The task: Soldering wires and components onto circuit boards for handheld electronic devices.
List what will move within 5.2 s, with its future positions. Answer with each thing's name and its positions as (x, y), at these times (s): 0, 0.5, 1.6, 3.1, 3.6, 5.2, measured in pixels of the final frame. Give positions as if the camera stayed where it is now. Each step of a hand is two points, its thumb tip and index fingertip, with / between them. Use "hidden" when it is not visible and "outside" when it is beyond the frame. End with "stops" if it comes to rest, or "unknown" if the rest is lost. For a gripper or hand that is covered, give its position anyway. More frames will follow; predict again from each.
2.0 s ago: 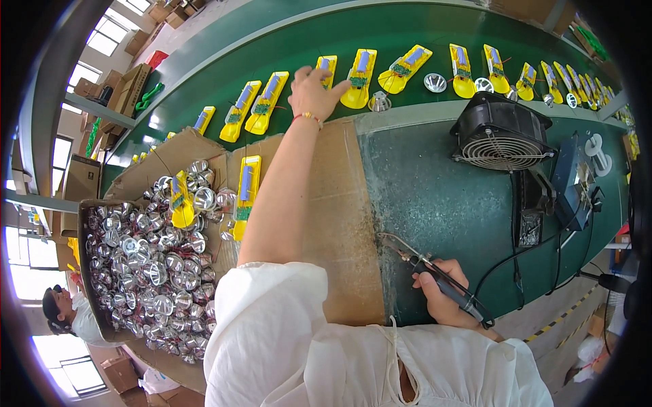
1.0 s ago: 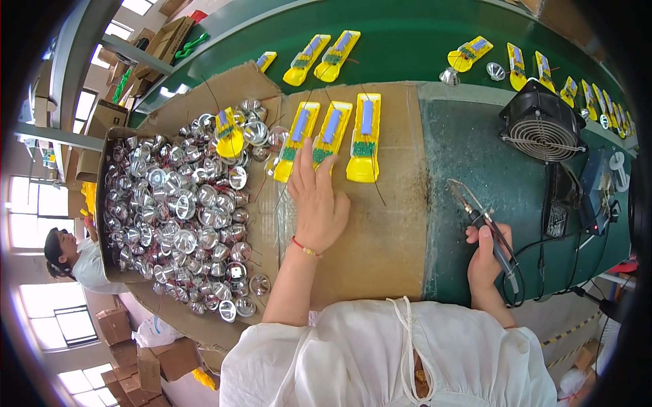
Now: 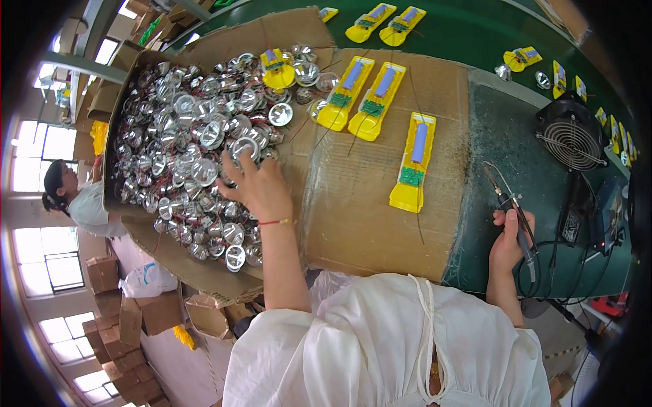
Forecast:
soldering iron: (517, 226) (477, 238) (487, 235) (484, 235) (507, 233) (501, 244)
silver reflector cup with wires: (244, 152) hidden hidden hidden (509, 68) (509, 68)
left hand: (277, 164)/(270, 160) (392, 185)/(386, 185) (391, 187)/(371, 167) (397, 191)/(392, 192) (389, 191)/(387, 191) (376, 181)/(373, 176)
right hand: (512, 209)/(512, 207) (460, 228)/(467, 223) (475, 226)/(480, 223) (471, 226)/(476, 221) (497, 223)/(501, 222) (488, 233)/(493, 228)

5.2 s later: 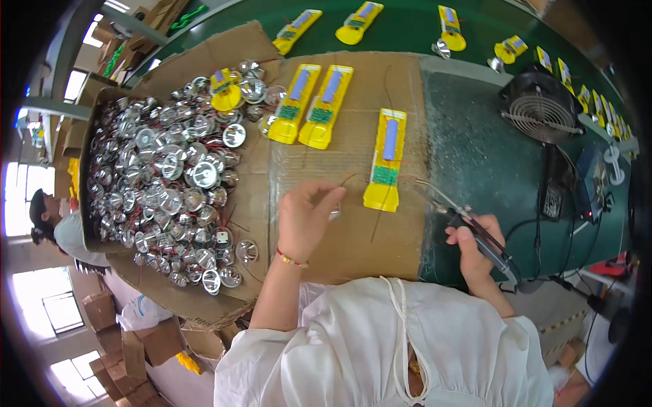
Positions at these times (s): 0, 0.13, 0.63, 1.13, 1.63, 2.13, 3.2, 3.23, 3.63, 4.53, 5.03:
soldering iron: (477, 236) (464, 239) (451, 228) (457, 227) (456, 232) (455, 230) (481, 223) (480, 224) (490, 215) (493, 228) (460, 234)
yellow housing with battery and circuit board: (359, 22) (359, 22) (359, 22) (359, 22) (359, 22) (359, 22) (359, 22) (411, 7) (387, 130) (382, 159) (382, 159)
silver reflector cup with wires: (334, 212) (359, 214) hidden hidden hidden hidden (437, 37) stops
left hand: (337, 190)/(334, 185) (358, 194)/(356, 187) (366, 186)/(361, 189) (368, 185)/(361, 190) (371, 189)/(367, 188) (372, 187)/(368, 188) (395, 34)/(386, 15) (390, 36)/(383, 19) (385, 171)/(375, 147) (361, 194)/(361, 180) (369, 192)/(364, 194)
right hand: (461, 226)/(466, 220) (445, 231)/(453, 224) (430, 219)/(436, 213) (443, 216)/(448, 215) (440, 222)/(444, 219) (442, 220)/(446, 217) (467, 208)/(470, 207) (466, 208)/(469, 207) (478, 201)/(479, 199) (486, 215)/(490, 209) (441, 224)/(449, 217)

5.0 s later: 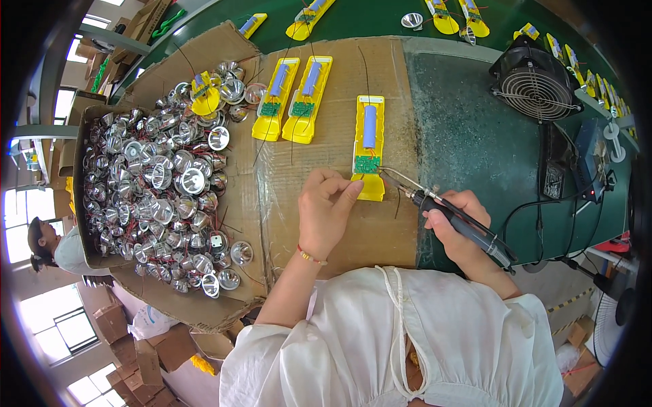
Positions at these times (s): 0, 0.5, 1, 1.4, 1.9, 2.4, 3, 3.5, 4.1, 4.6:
soldering iron: (455, 221) (445, 206) (451, 207) (451, 213) (460, 213) (480, 207) (487, 203) (493, 204) (476, 221) (450, 221)
yellow housing with battery and circuit board: (307, 100) (307, 100) (307, 100) (307, 100) (307, 100) (307, 100) (311, 102) (377, 154) stops
silver reflector cup with wires: hidden hidden hidden (344, 216) (344, 218) (380, 27) stops
silver reflector cup with wires: hidden hidden hidden hidden hidden hidden hidden hidden (329, 212) (359, 222)
left hand: (358, 183)/(352, 185) (359, 174)/(354, 184) (360, 174)/(356, 184) (364, 181)/(358, 182) (364, 179)/(357, 183) (350, 179)/(347, 178) (331, 69)/(319, 52) (292, 125)/(269, 116) (318, 175)/(317, 170) (359, 187)/(357, 190)
right hand: (434, 211)/(442, 204) (422, 196)/(428, 193) (433, 196)/(439, 193) (431, 202)/(437, 198) (441, 202)/(445, 196) (465, 192)/(469, 191) (471, 186)/(476, 186) (478, 185)/(479, 183) (458, 207)/(463, 202) (428, 212)/(435, 207)

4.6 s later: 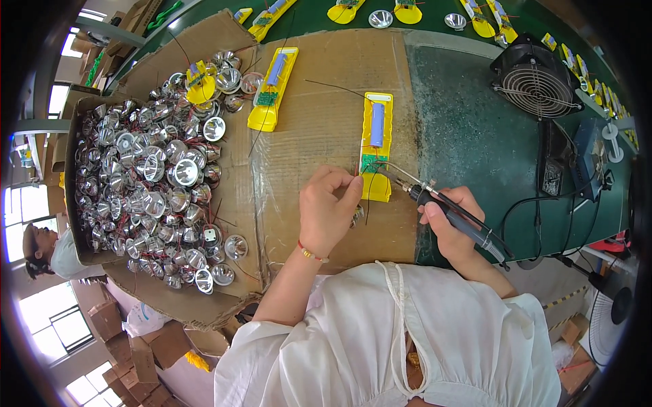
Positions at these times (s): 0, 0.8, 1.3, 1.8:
left hand: (357, 179)/(355, 182) (355, 176)/(351, 176) (373, 179)/(368, 180) (373, 180)/(368, 182)
right hand: (428, 205)/(435, 200) (439, 207)/(445, 204) (432, 209)/(438, 204) (442, 205)/(447, 202)

